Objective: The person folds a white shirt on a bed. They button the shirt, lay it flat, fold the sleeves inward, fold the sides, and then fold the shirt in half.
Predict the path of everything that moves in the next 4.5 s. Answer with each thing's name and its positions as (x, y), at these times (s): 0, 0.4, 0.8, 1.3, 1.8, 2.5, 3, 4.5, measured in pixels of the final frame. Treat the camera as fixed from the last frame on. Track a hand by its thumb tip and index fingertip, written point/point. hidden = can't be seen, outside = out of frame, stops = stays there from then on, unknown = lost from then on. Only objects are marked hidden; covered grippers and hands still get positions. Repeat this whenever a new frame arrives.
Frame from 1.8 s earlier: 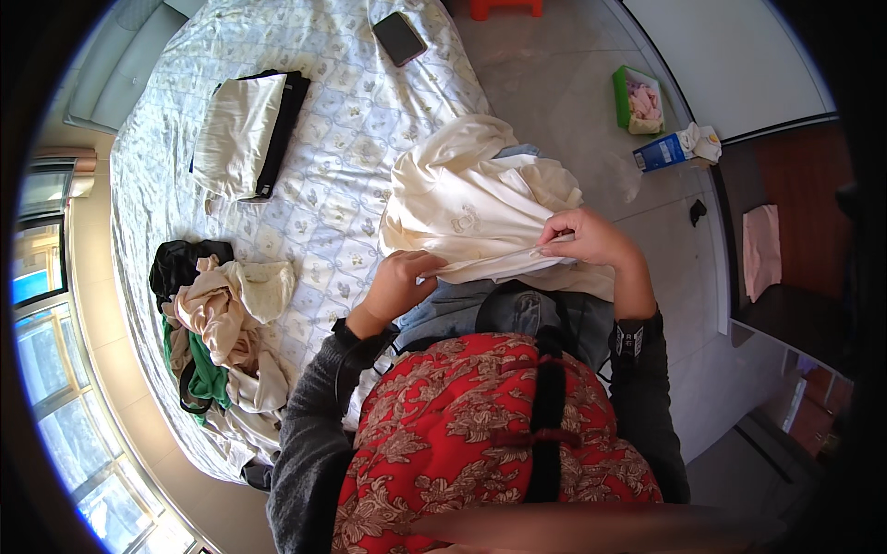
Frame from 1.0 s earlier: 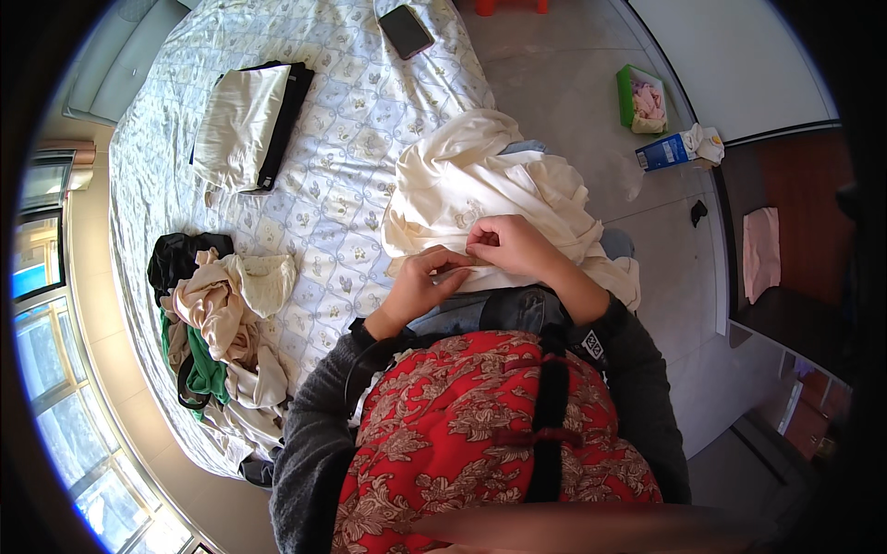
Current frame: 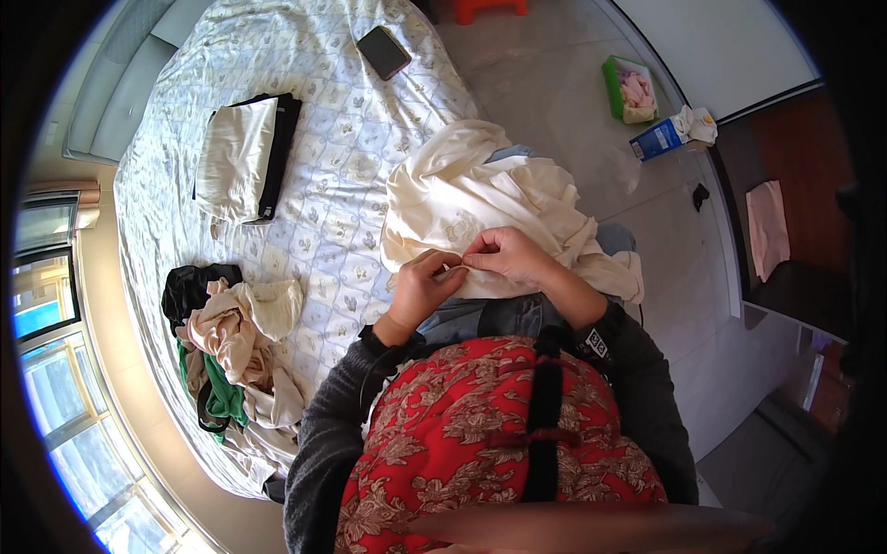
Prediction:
white long-sleeved shirt: (481, 208) (484, 207) (487, 207) (482, 208) (482, 210) (441, 67) (384, 166) (461, 204)
left hand: (462, 271)/(457, 260) (460, 271)/(458, 259) (458, 269)/(462, 267) (460, 274)/(464, 269) (408, 184)/(409, 196) unknown
right hand: (465, 260)/(464, 257) (470, 269)/(464, 260) (472, 267)/(466, 261) (478, 285)/(469, 270) (524, 196)/(515, 184) (531, 120)/(539, 87) (464, 257)/(456, 226) (593, 232)/(583, 221)

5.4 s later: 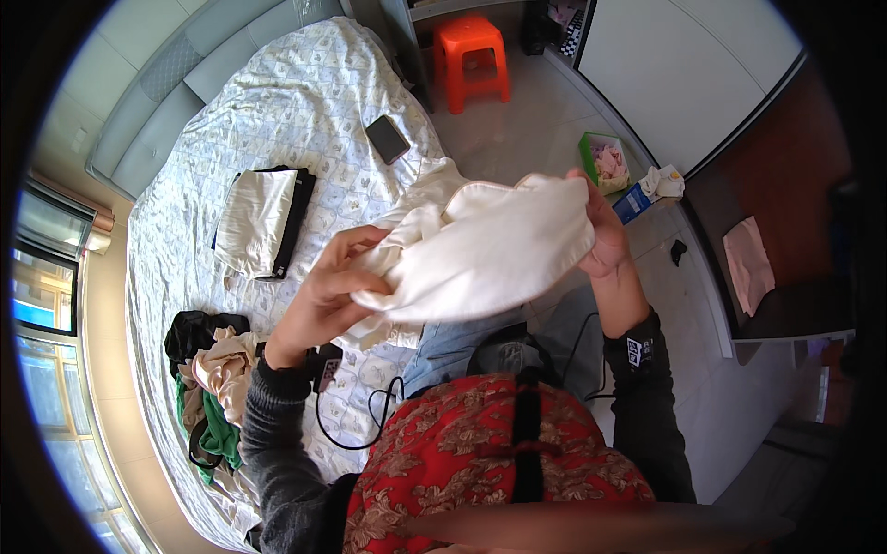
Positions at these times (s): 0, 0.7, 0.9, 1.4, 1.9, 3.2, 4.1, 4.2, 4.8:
white long-sleeved shirt: (464, 252) (423, 254) (458, 265) (352, 198) (323, 209) (364, 312) (319, 268) (317, 274) (215, 224)
left hand: (356, 302)/(359, 283) (344, 223)/(334, 192) (444, 235)/(437, 221) (183, 117)/(219, 92) (99, 322)/(90, 299) (255, 371)/(237, 366) (170, 295)/(182, 290) (168, 297)/(179, 289) unknown
right hand: (592, 208)/(575, 169) (526, 123)/(502, 102) (439, 164)/(423, 144) (457, 222)/(461, 185) (487, 76)/(488, 72) (479, 220)/(481, 216) (481, 131)/(471, 126) (476, 129)/(467, 124) outside

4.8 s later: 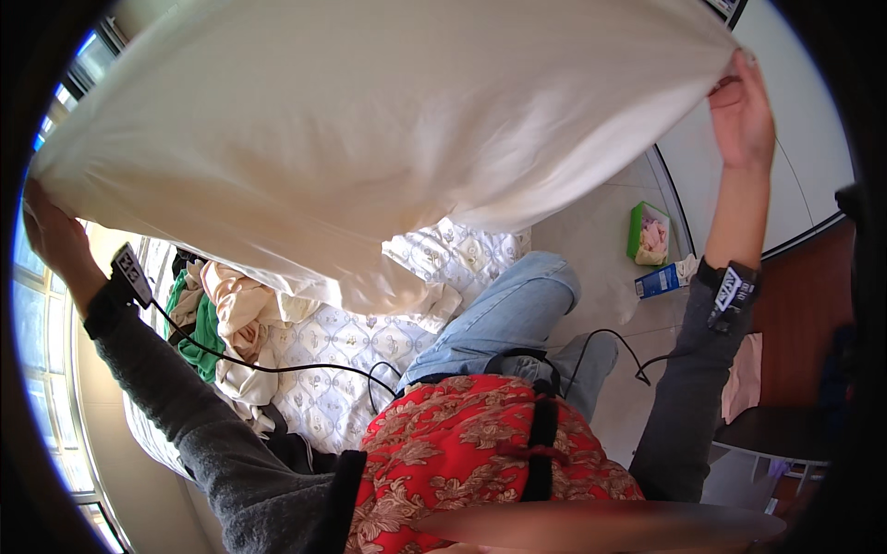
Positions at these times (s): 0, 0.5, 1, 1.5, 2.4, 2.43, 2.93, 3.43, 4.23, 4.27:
white long-sleeved shirt: (381, 125) (387, 214) (384, 208) (394, 239) (408, 227) (407, 229) (395, 246) (395, 244) (388, 255) (388, 254)
right hand: (742, 58)/(727, 39) (666, 71)/(657, 62) (503, 109)/(503, 111) (515, 272)/(525, 266) (519, 279)/(524, 286) (520, 282)/(524, 288) (533, 303)/(535, 296) (533, 296)/(539, 282) (539, 295)/(546, 287) (538, 296)/(546, 288)

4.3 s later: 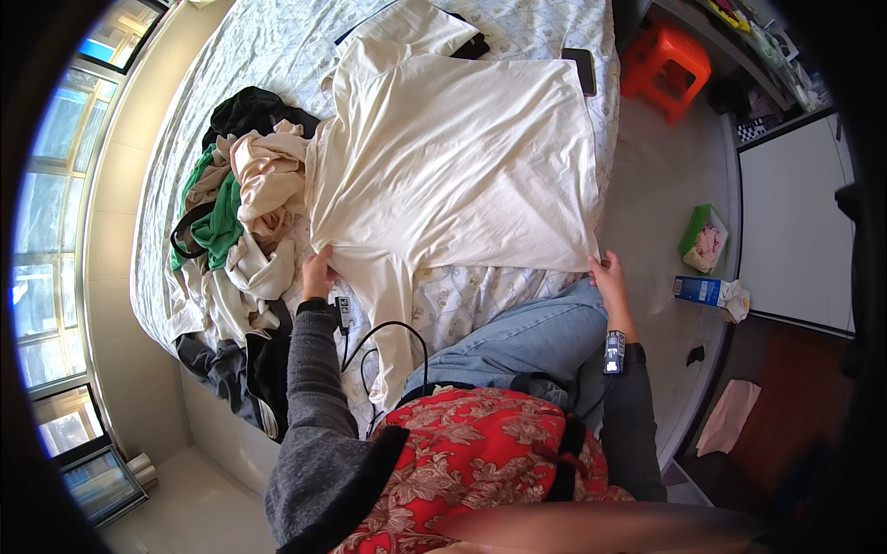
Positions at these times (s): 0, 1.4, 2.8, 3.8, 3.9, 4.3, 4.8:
white long-sleeved shirt: (448, 163) (453, 173) (465, 143) (462, 149) (461, 147) (464, 142) (464, 152)
left hand: (329, 247)/(331, 246) (324, 268)/(336, 276) (315, 95)/(338, 118) (299, 210)/(300, 210) (300, 203)/(302, 203) (279, 190)/(283, 190) (315, 217)/(317, 222)
right hand: (591, 258)/(599, 253) (582, 269)/(588, 273) (606, 202)/(601, 200) (603, 214)/(599, 218) (593, 214)/(593, 220) (612, 179)/(608, 171) (604, 202)/(597, 203)

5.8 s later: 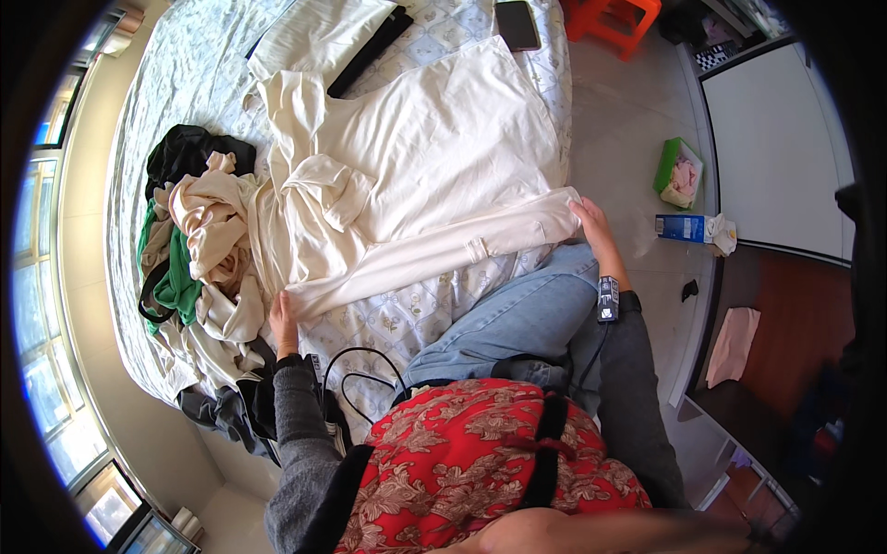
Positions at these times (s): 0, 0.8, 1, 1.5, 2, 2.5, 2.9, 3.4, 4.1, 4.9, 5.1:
white long-sleeved shirt: (409, 173) (418, 176) (417, 178) (414, 180) (410, 182) (403, 181) (391, 181) (369, 192) (389, 179) (408, 179) (408, 180)
left hand: (284, 290)/(287, 294) (273, 214)/(276, 208) (278, 216)/(279, 209) (292, 311)/(294, 309) (283, 303)/(287, 305) (297, 289)/(293, 283) (335, 290)/(323, 274) (340, 290)/(330, 273) (376, 287)/(374, 263) (350, 275)/(346, 264) (323, 291)/(319, 283)
right hand: (572, 200)/(567, 204) (576, 183)/(574, 179) (571, 186)/(566, 183) (573, 202)/(567, 204) (572, 197)/(574, 201) (498, 189)/(497, 180) (359, 209)/(353, 194) (412, 16)/(403, 19) (444, 106)/(468, 94) (538, 225)/(524, 225) (536, 222)/(529, 221)

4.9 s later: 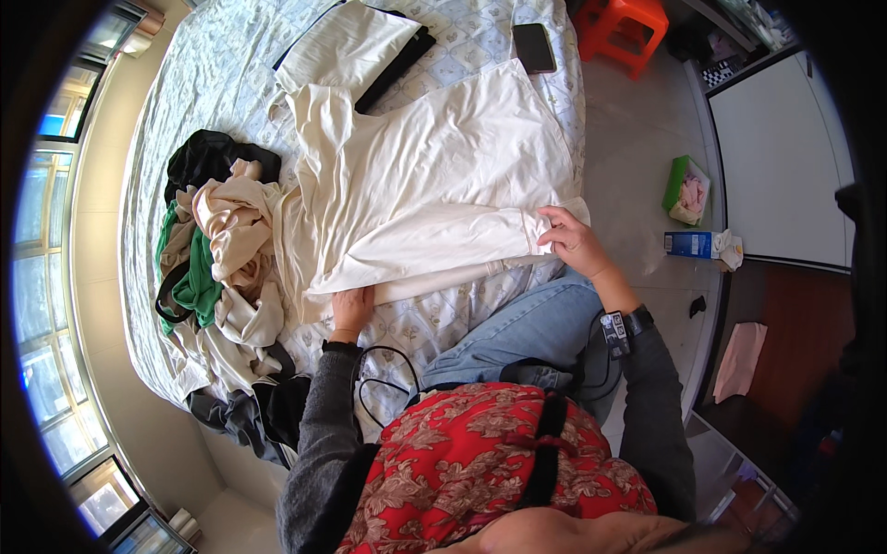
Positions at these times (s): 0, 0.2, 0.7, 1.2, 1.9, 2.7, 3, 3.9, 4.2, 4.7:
white long-sleeved shirt: (430, 194) (430, 196) (432, 195) (427, 190) (431, 191) (416, 189) (415, 193) (429, 212) (430, 216) (427, 222)
left hand: (370, 286)/(366, 275) (343, 300)/(339, 292) (372, 275)/(361, 247) (430, 253)/(430, 222) (299, 169)/(301, 171) (262, 164)/(263, 165) (264, 156)/(264, 158) (283, 244)/(284, 241) (294, 240)/(295, 234) (287, 232)/(284, 227)
right hand: (553, 240)/(540, 240) (551, 238)/(545, 237) (514, 219)/(508, 193) (505, 229)/(504, 199) (536, 94)/(538, 92) (523, 68)/(527, 69) (519, 71)/(519, 69) (575, 176)/(575, 169) (579, 173)/(581, 166) (580, 198)/(581, 191)

